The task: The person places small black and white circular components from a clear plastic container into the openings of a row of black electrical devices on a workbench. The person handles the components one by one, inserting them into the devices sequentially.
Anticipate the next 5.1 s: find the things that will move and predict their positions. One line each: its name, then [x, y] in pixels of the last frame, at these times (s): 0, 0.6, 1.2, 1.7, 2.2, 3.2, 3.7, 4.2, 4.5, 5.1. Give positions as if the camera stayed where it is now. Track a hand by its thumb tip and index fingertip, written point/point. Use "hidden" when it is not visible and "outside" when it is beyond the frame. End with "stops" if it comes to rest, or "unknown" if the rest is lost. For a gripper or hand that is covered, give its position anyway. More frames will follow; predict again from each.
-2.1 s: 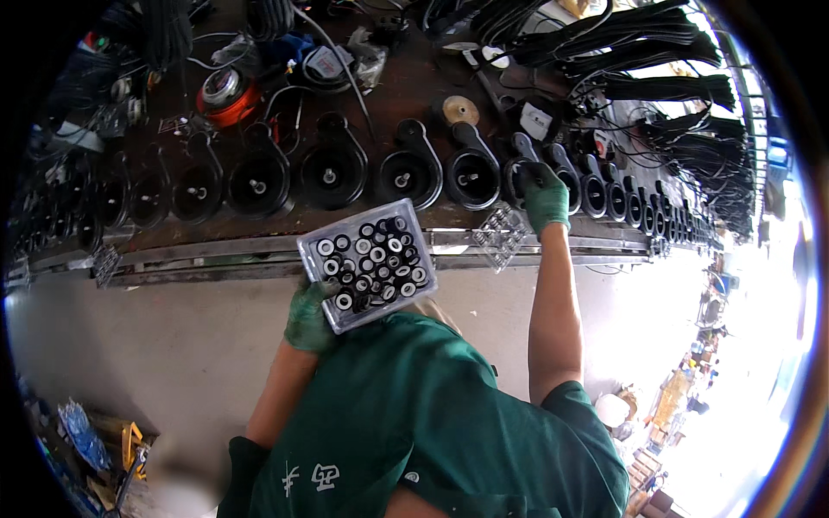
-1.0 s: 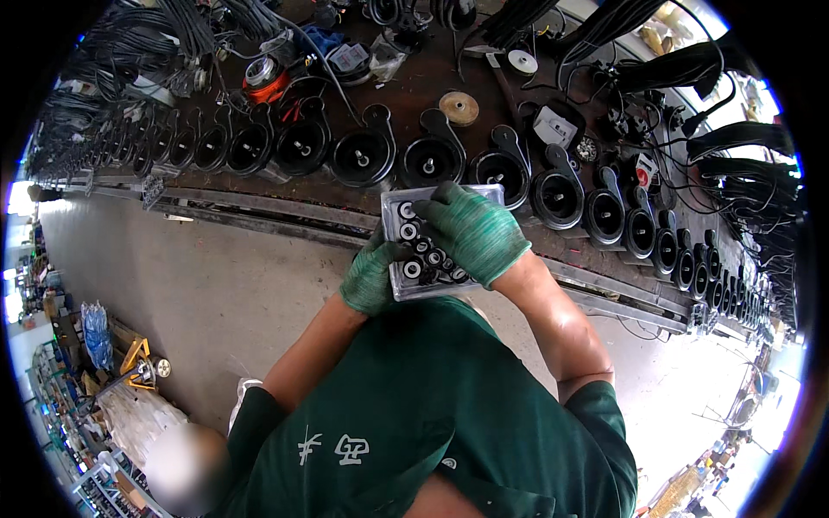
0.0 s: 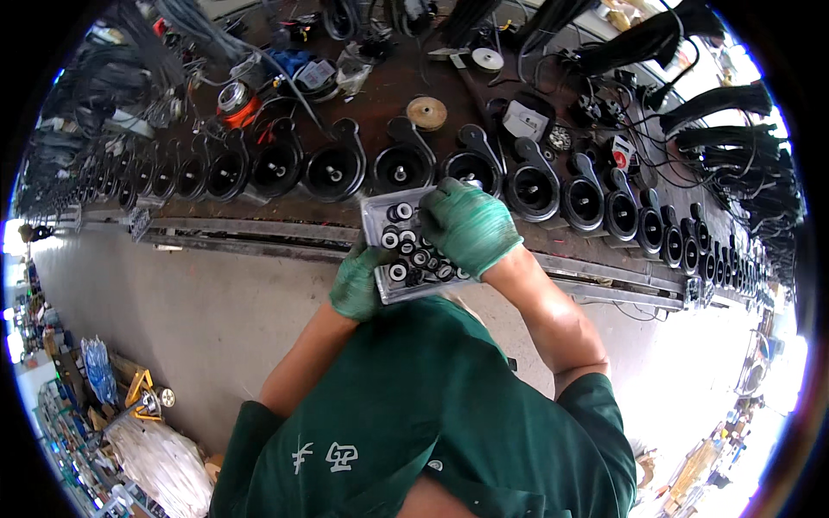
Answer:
clear plastic container of rings: [417, 243] [445, 253] [461, 262] [473, 267] [518, 260] [552, 263] [555, 263] [550, 266] [554, 263] [577, 266]
small black and white ring: hidden hidden hidden hidden [559, 193] [492, 180] stops
small black and white ring: hidden hidden hidden hidden hidden hidden [559, 233] [588, 206] [583, 203] [548, 192]
left hand: [394, 256]/[399, 218] [416, 270]/[413, 235] [439, 273]/[441, 233] [446, 279]/[450, 241] [495, 277]/[489, 244] [539, 276]/[530, 240] [540, 274]/[529, 240] [533, 281]/[521, 250] [539, 279]/[527, 247] [565, 283]/[552, 253]
right hand: [433, 219]/[434, 208] [532, 181]/[534, 178] [464, 241]/[465, 222] [554, 215]/[557, 202] [580, 208]/[578, 198] [546, 254]/[547, 238] [586, 242]/[588, 227] [610, 215]/[613, 207] [612, 218]/[612, 208] [640, 224]/[637, 219]

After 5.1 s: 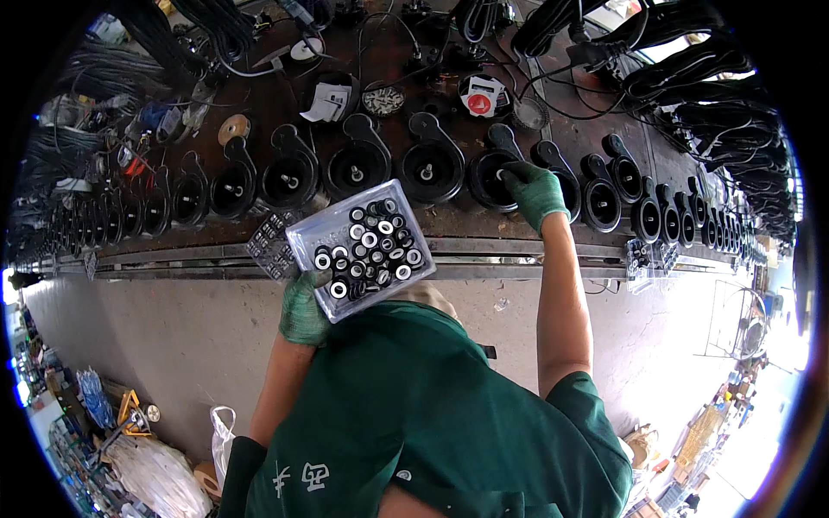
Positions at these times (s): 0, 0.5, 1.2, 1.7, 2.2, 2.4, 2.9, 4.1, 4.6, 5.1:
clear plastic container of rings: [361, 250] [364, 266] [380, 286] [440, 255] [475, 252] [475, 251] [470, 258] [502, 259] [549, 260] [551, 262]
small black and white ring: hidden hidden hidden hidden hidden [565, 186] [560, 190] [549, 196] stops
left hand: [326, 274]/[331, 239] [333, 288]/[335, 246] [349, 312]/[355, 262] [411, 291]/[408, 239] [460, 277]/[448, 233] [457, 282]/[450, 242] [452, 293]/[440, 249] [486, 290]/[475, 248] [537, 283]/[522, 242] [529, 280]/[522, 242]
right hand: [504, 176]/[503, 170] [423, 236]/[416, 218] [371, 308]/[354, 292] [424, 280]/[406, 268] [503, 224]/[498, 208] [558, 190]/[556, 177] [556, 183]/[556, 175] [597, 196]/[593, 187] [548, 268]/[538, 249] [534, 273]/[526, 261]

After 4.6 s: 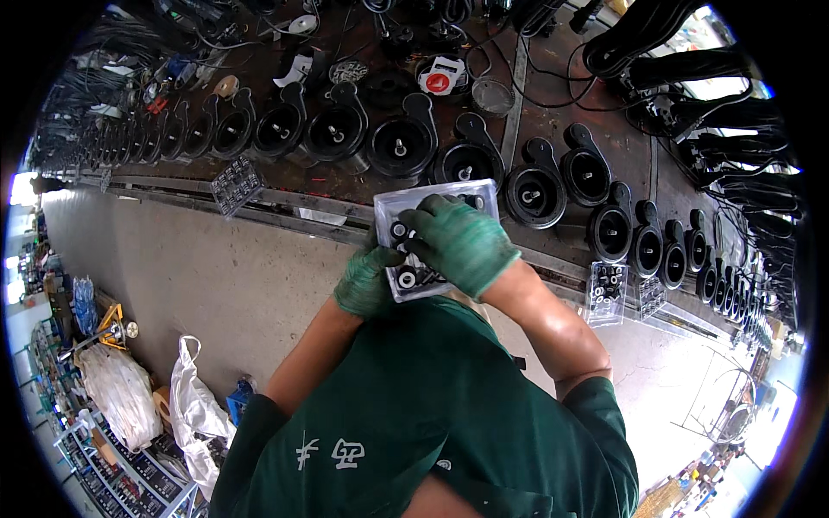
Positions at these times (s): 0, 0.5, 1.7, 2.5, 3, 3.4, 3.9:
clear plastic container of rings: [435, 240] [441, 243] [474, 253] [506, 263] [537, 262] [539, 262] [554, 264]
left hand: [402, 257]/[415, 216] [403, 254]/[419, 217] [447, 284]/[447, 234] [480, 291]/[478, 241] [511, 273]/[520, 243] [506, 262]/[514, 244] [532, 266]/[528, 243]
right hand: [425, 245]/[414, 221] [417, 250]/[410, 236] [595, 179]/[592, 171] [608, 224]/[604, 213] [554, 310]/[547, 289] [527, 288]/[519, 272] [653, 249]/[658, 246]

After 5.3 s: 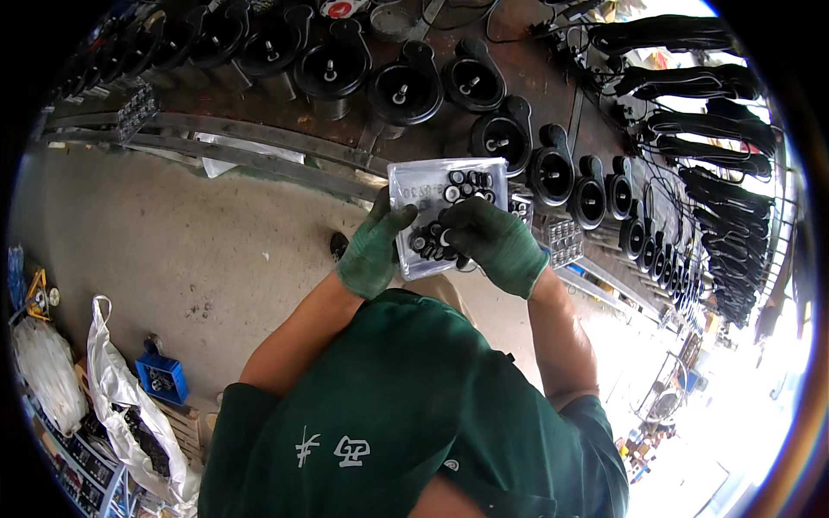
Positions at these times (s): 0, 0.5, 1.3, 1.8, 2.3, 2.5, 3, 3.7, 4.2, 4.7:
clear plastic container of rings: [447, 216] [522, 237] [546, 248] [513, 244] [512, 244] [514, 246] [517, 256] [540, 274] [547, 293] [568, 281]
small black and white ring: [447, 237] [545, 234] [600, 242] [582, 199] stops
left hand: [415, 208]/[426, 182] [509, 236]/[499, 206] [542, 254]/[528, 219] [497, 249]/[481, 219] [496, 252]/[482, 221] [500, 254]/[482, 223] [503, 269]/[487, 240] [529, 283]/[515, 244] [535, 295]/[529, 258] [560, 287]/[551, 260]
right hand: [451, 236]/[441, 221] [532, 245]/[525, 217] [595, 244]/[584, 222] [573, 199]/[574, 186] [598, 207]/[605, 189] [602, 208]/[607, 195] [606, 181]/[605, 175] [576, 270]/[577, 255] [549, 281]/[544, 262] [574, 286]/[566, 277]

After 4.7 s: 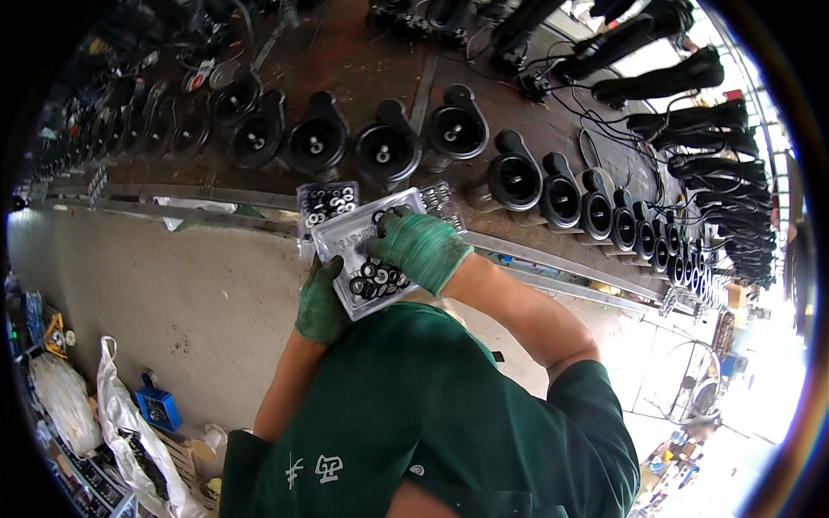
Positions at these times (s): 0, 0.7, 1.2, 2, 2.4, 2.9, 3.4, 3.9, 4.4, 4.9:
clear plastic container of rings: [378, 253] [438, 235] [434, 242] [485, 253] [484, 266] [492, 270] [544, 270] [557, 271] [547, 274] [543, 278]
small black and white ring: hidden hidden hidden hidden hidden [527, 259] [578, 254] [603, 260] [612, 230] [585, 207]
left hand: [342, 258]/[357, 233] [406, 242]/[409, 220] [401, 254]/[400, 231] [461, 257]/[462, 234] [453, 265]/[457, 239] [466, 276]/[459, 246] [532, 278]/[522, 249] [551, 279]/[534, 253] [537, 282]/[522, 257] [533, 287]/[516, 263]
right hand: [395, 259]/[374, 249] [513, 174]/[511, 163] [563, 177]/[560, 170] [557, 193]/[554, 187] [533, 242]/[532, 228] [515, 255]/[509, 233] [573, 260]/[564, 243] [593, 266]/[588, 250] [605, 233]/[598, 223] [579, 212]/[577, 200]

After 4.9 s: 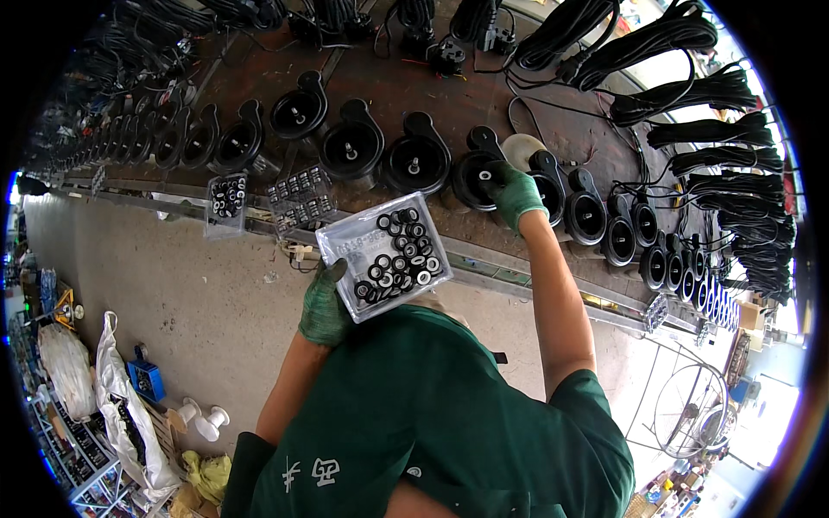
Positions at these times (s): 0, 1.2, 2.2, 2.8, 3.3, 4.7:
clear plastic container of rings: [383, 256] [422, 256] [456, 276] [481, 265] [501, 267] [516, 270]
small black and white ring: hidden hidden hidden [546, 235] [598, 221] [577, 218]
left hand: [344, 262]/[358, 240] [386, 266]/[391, 244] [427, 278]/[434, 245] [454, 270]/[462, 240] [480, 276]/[470, 248] [497, 280]/[484, 253]
right hand: [483, 184]/[483, 171] [536, 191]/[532, 181] [483, 250]/[486, 237] [531, 237]/[531, 226] [598, 220]/[590, 215] [618, 235]/[613, 225]

